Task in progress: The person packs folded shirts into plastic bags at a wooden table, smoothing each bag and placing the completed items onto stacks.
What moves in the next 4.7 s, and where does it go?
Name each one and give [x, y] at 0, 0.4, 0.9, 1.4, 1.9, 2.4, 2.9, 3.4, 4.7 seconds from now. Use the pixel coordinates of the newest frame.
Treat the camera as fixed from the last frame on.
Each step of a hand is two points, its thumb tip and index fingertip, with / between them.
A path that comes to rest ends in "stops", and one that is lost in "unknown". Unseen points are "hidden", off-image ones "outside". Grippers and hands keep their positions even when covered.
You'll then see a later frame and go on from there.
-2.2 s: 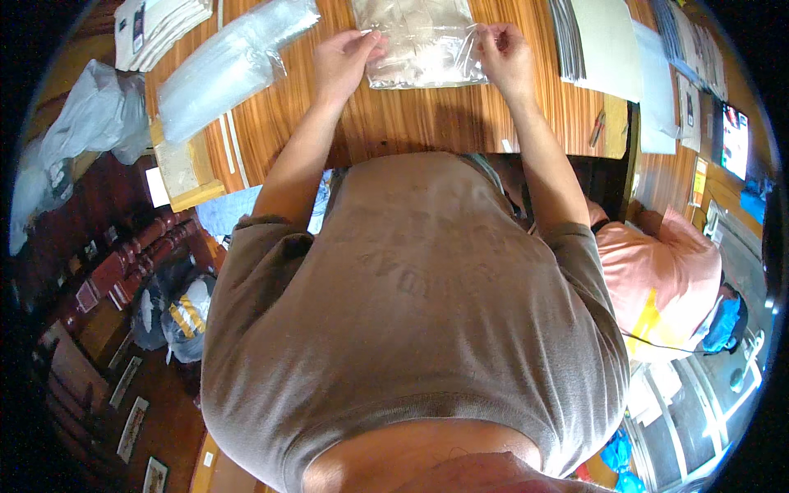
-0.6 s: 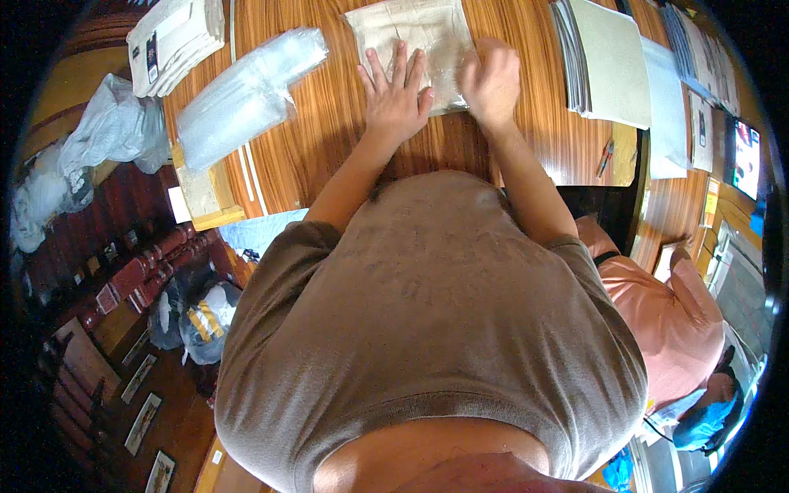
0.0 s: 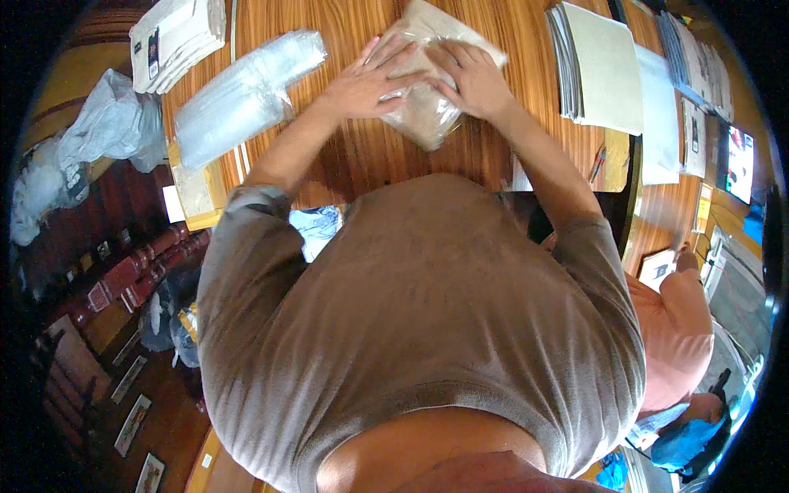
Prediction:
bagged cream shirt: [432, 71] [430, 77] [428, 78] [427, 81] [431, 74] [432, 76] [437, 72] [450, 85] [414, 104]
left hand: [407, 100]/[427, 70] [438, 76]/[433, 45] [437, 77]/[434, 49] [433, 75]/[433, 45] [426, 117]/[409, 61] [417, 69]/[423, 41] [418, 110]/[406, 63] [399, 99]/[391, 72] [376, 111]/[371, 105]
right hand: [438, 80]/[439, 51] [443, 65]/[442, 37] [439, 66]/[439, 42] [436, 67]/[439, 43] [429, 35]/[439, 12] [423, 65]/[431, 36] [480, 80]/[507, 65] [499, 117]/[501, 103] [450, 105]/[455, 103]

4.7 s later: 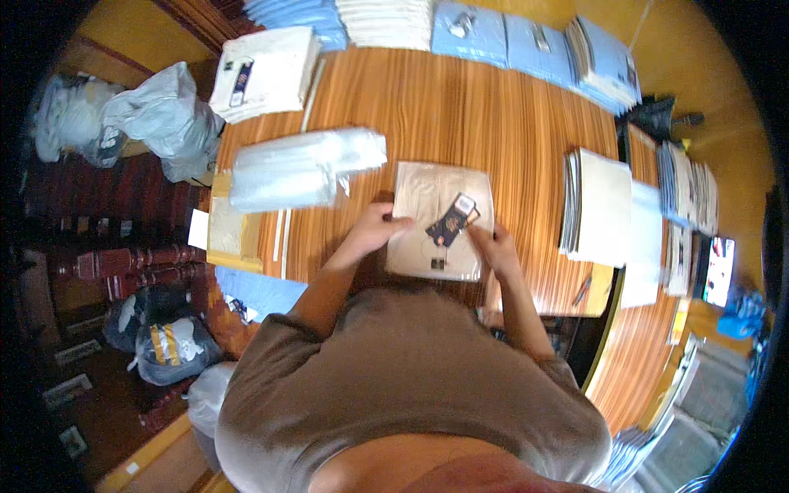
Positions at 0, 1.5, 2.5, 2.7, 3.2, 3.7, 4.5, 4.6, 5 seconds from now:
bagged cream shirt: [440, 222] outside outside outside hidden hidden hidden hidden hidden
folded cream shirt with navy tag: [261, 70] [261, 70] [248, 72] [246, 76] [403, 163] [431, 231] [439, 234] [444, 233] [427, 232]
pack of clear plastic bags: [302, 168] [295, 183] [271, 186] stops
white paper slip: [263, 76] [263, 76] [263, 76] [263, 76] [416, 164] [439, 236] [441, 216] [432, 199] hidden
left hand: [411, 222]/[406, 215] [294, 203]/[280, 163] [240, 111]/[240, 114] [319, 84]/[332, 74] [352, 153]/[380, 142] [391, 235]/[385, 217] [434, 220]/[434, 206] [427, 202]/[430, 194] [439, 254]/[435, 248]
right hand: [471, 230]/[474, 228] [362, 127]/[365, 124] [287, 50]/[298, 42] [293, 54]/[307, 46] [455, 170]/[465, 152] [445, 254]/[455, 228] [432, 276]/[437, 267] [436, 274]/[441, 268] [451, 248]/[458, 240]

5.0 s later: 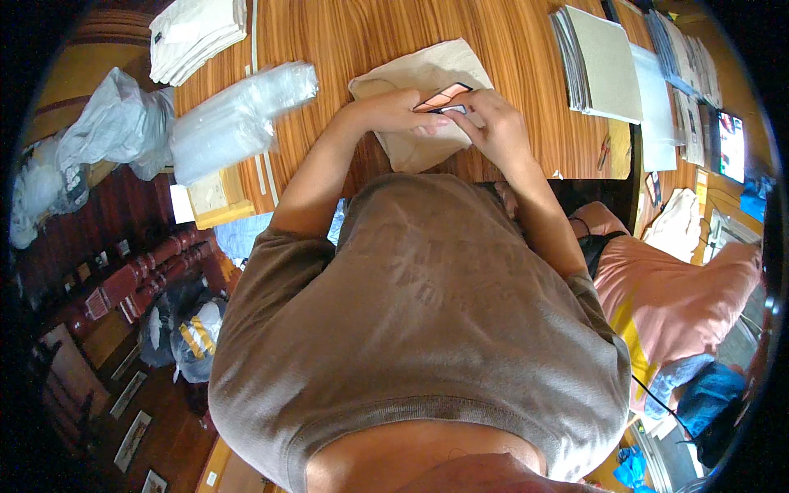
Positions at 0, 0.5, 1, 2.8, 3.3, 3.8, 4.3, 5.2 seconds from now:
pack of clear plastic bags: [237, 120] [237, 120] [237, 120] [232, 128] [247, 119] [240, 110] [254, 111] [235, 119]
left hand: [441, 127]/[435, 125] [405, 76]/[400, 54] [381, 153]/[370, 158] [210, 147]/[192, 132] [247, 103]/[222, 79] [241, 101]/[198, 67] [236, 102]/[206, 53] [233, 104]/[206, 64]
right hand: [453, 113]/[460, 101] [475, 100]/[503, 85] [480, 105]/[497, 95] [244, 91]/[253, 82] [236, 51]/[228, 42] [228, 29]/[211, 22] [260, 21]/[245, 15] [242, 15]/[236, 2]

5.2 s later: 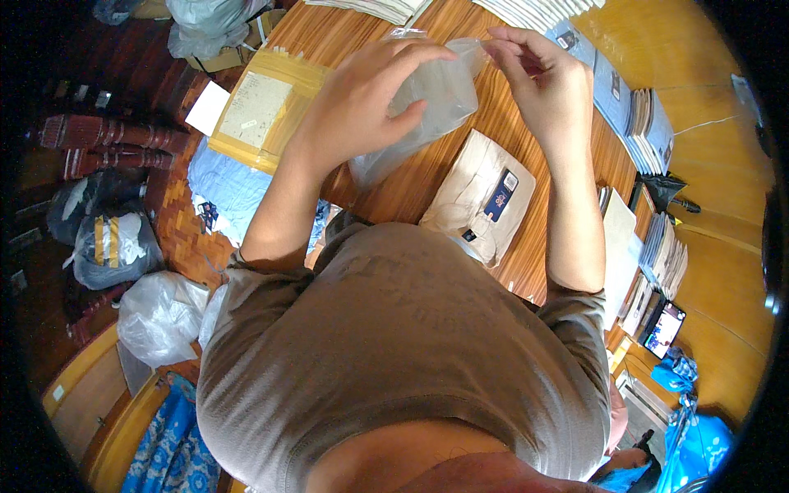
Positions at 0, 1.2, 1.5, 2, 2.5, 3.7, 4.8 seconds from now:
clear plastic bag: [454, 68] [476, 68] [481, 79] [458, 76] [471, 71] [580, 224] [515, 114]
pack of clear plastic bags: [413, 111] [408, 113] [407, 115] [396, 107] [401, 108] [396, 72] [396, 72]
left hand: [420, 97]/[450, 52] [422, 96]/[455, 62] [421, 99]/[452, 70] [433, 133]/[420, 49] [453, 114]/[438, 52] [492, 157]/[501, 122] [487, 123]/[480, 121]
right hand: [496, 50]/[498, 34] [518, 41]/[512, 30] [538, 45]/[528, 40] [491, 40]/[503, 54] [520, 34]/[517, 49] [650, 219]/[638, 214] [533, 164]/[530, 165]

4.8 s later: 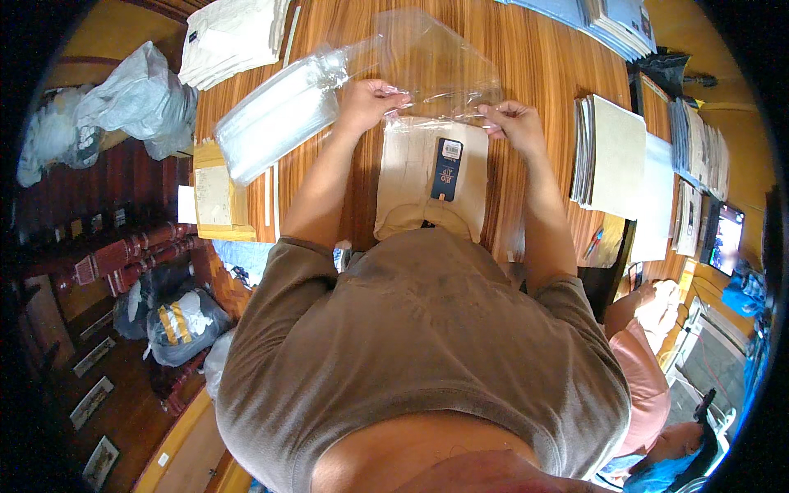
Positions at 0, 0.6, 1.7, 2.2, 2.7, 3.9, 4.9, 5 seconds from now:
clear plastic bag: [434, 71] [451, 92] [447, 70] [433, 80] [426, 109] [442, 148] [437, 170] [440, 180]
left hand: [408, 98]/[404, 99] [427, 64]/[428, 52] [399, 100]/[396, 95] [397, 108]/[395, 104] [386, 123]/[387, 119] [396, 173]/[396, 158] [382, 202]/[387, 196] [379, 219]/[383, 214]
right hand: [482, 114]/[484, 115] [500, 101]/[480, 109] [489, 118]/[491, 117] [485, 120]/[484, 128] [487, 133]/[480, 144] [485, 190]/[492, 179] [483, 217]/[484, 209] [481, 235]/[482, 228]

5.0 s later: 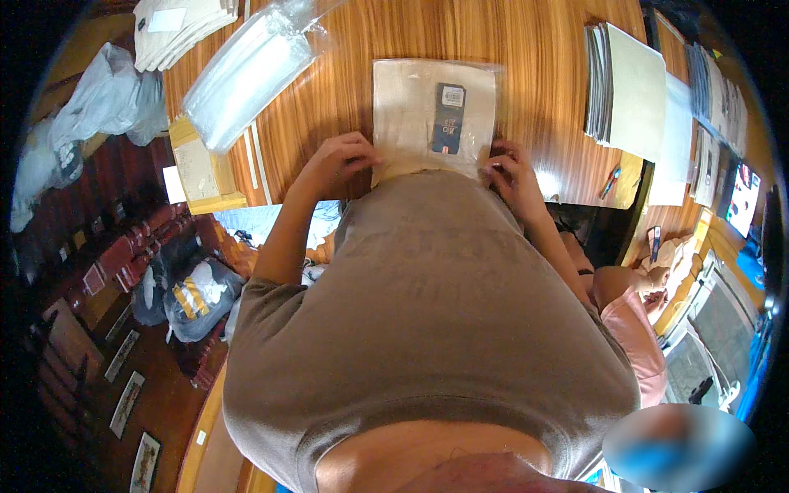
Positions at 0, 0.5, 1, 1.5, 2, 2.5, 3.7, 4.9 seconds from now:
folded cream shirt with navy tag: [434, 123] [416, 86] [401, 69] [429, 95] [446, 125] [415, 86] [436, 73] [433, 72]
clear plastic bag: [435, 115] [409, 75] [409, 77] [436, 109] [465, 128] [439, 94] [445, 82] [442, 91]
left hand: [372, 165]/[375, 158] [445, 133]/[450, 116] [476, 187]/[496, 175] [429, 183]/[430, 159] [367, 67]/[360, 29] [447, 111]/[450, 79] [477, 111]/[479, 63] [458, 129]/[467, 100]
right hand: [487, 172]/[488, 163] [494, 131]/[499, 135] [450, 89]/[443, 111] [487, 188]/[475, 192] [506, 125]/[514, 113] [527, 154]/[528, 151] [479, 114]/[477, 106] [493, 147]/[497, 132]

